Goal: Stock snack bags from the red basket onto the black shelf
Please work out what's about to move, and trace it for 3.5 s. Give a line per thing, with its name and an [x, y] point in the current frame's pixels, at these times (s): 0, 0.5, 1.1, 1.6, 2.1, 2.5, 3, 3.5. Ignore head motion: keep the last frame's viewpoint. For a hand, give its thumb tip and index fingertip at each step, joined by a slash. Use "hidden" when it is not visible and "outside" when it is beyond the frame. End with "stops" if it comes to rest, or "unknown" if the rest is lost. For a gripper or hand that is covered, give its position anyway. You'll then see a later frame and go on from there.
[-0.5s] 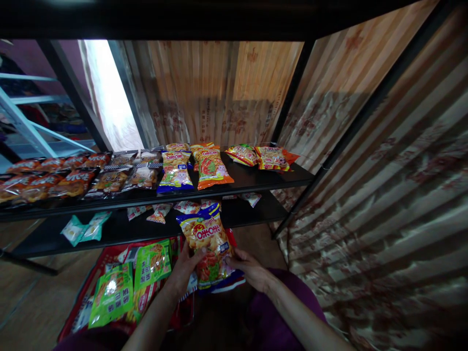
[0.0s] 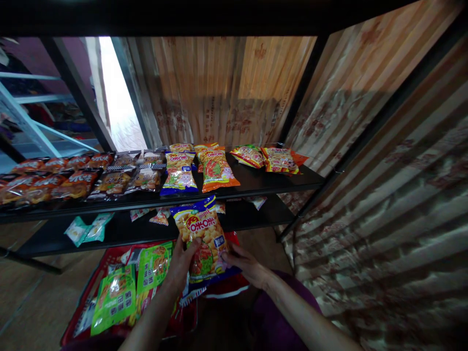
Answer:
yellow snack bag with blue edges: [203, 242] [205, 237] [208, 232] [211, 232] [210, 229] [208, 217] [209, 222] [210, 225]
left hand: [201, 236]/[193, 226] [201, 232]/[195, 224] [203, 228]/[197, 218] [211, 228]/[200, 220] [205, 220]/[196, 215] [204, 205]/[199, 204] [206, 206]/[201, 204] [204, 209]/[199, 208]
right hand: [224, 255]/[214, 244] [224, 249]/[213, 238] [226, 243]/[215, 235] [231, 246]/[219, 235] [237, 206]/[231, 199] [205, 162]/[205, 155] [202, 167]/[202, 160] [204, 170]/[200, 164]

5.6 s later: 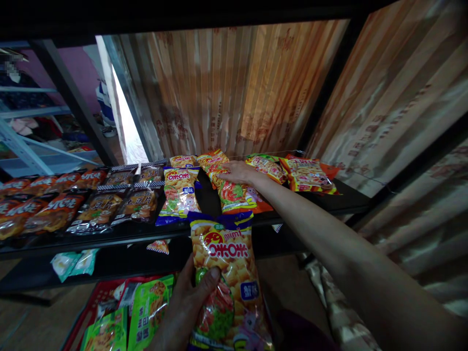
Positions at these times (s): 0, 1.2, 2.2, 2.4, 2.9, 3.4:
yellow snack bag with blue edges: [225, 285] [226, 289] [220, 305] [219, 306] [218, 306] [223, 302]
yellow snack bag with orange edges: [238, 191] [245, 201] stops
left hand: [218, 263]/[208, 247] [224, 280]/[209, 255] [205, 275]/[201, 258] [202, 274]/[198, 261] [202, 274]/[199, 259] [205, 277]/[202, 260]
right hand: [217, 175]/[221, 167] [266, 304]/[239, 269] [248, 320]/[225, 296] [246, 322]/[222, 297] [246, 321]/[223, 298] [246, 313]/[229, 301]

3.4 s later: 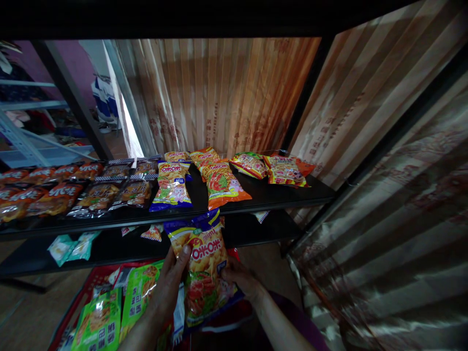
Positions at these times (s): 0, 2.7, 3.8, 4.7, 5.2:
yellow snack bag with blue edges: [203, 267] [184, 195] [196, 180] [208, 166] [209, 164]
left hand: [189, 244]/[188, 236] [181, 180]/[179, 177] [195, 163]/[190, 162] [194, 183]/[194, 179] [200, 194]/[203, 185]

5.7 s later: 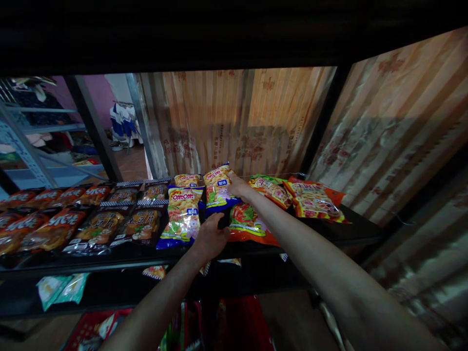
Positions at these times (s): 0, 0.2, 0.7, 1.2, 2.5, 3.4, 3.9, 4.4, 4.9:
yellow snack bag with blue edges: [219, 189] [217, 188] [217, 189] [217, 190] [217, 191] [218, 191] [217, 196] stops
left hand: [225, 228]/[224, 214] [225, 228]/[225, 214] [226, 228]/[224, 216] [224, 226]/[224, 215] [191, 228]/[187, 215] stops

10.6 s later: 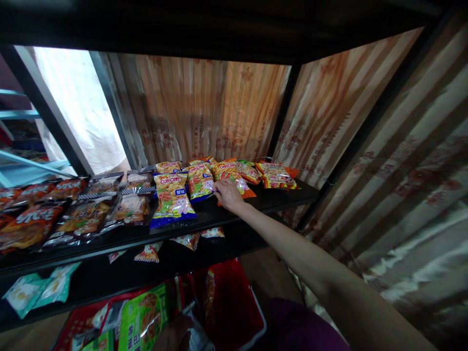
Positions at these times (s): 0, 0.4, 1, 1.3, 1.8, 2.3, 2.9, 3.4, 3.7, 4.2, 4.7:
yellow snack bag with blue edges: [201, 181] [201, 181] [201, 181] [201, 181] [200, 182] [200, 183] [204, 187] [207, 190] stops
right hand: [216, 193]/[213, 192] [216, 193]/[215, 193] [217, 193]/[215, 192] [211, 191]/[213, 183] [207, 177]/[210, 175] [208, 178]/[210, 171] [215, 184]/[211, 175] [218, 185]/[211, 177] [216, 184]/[208, 178] [211, 188]/[209, 176] [208, 193]/[209, 176]

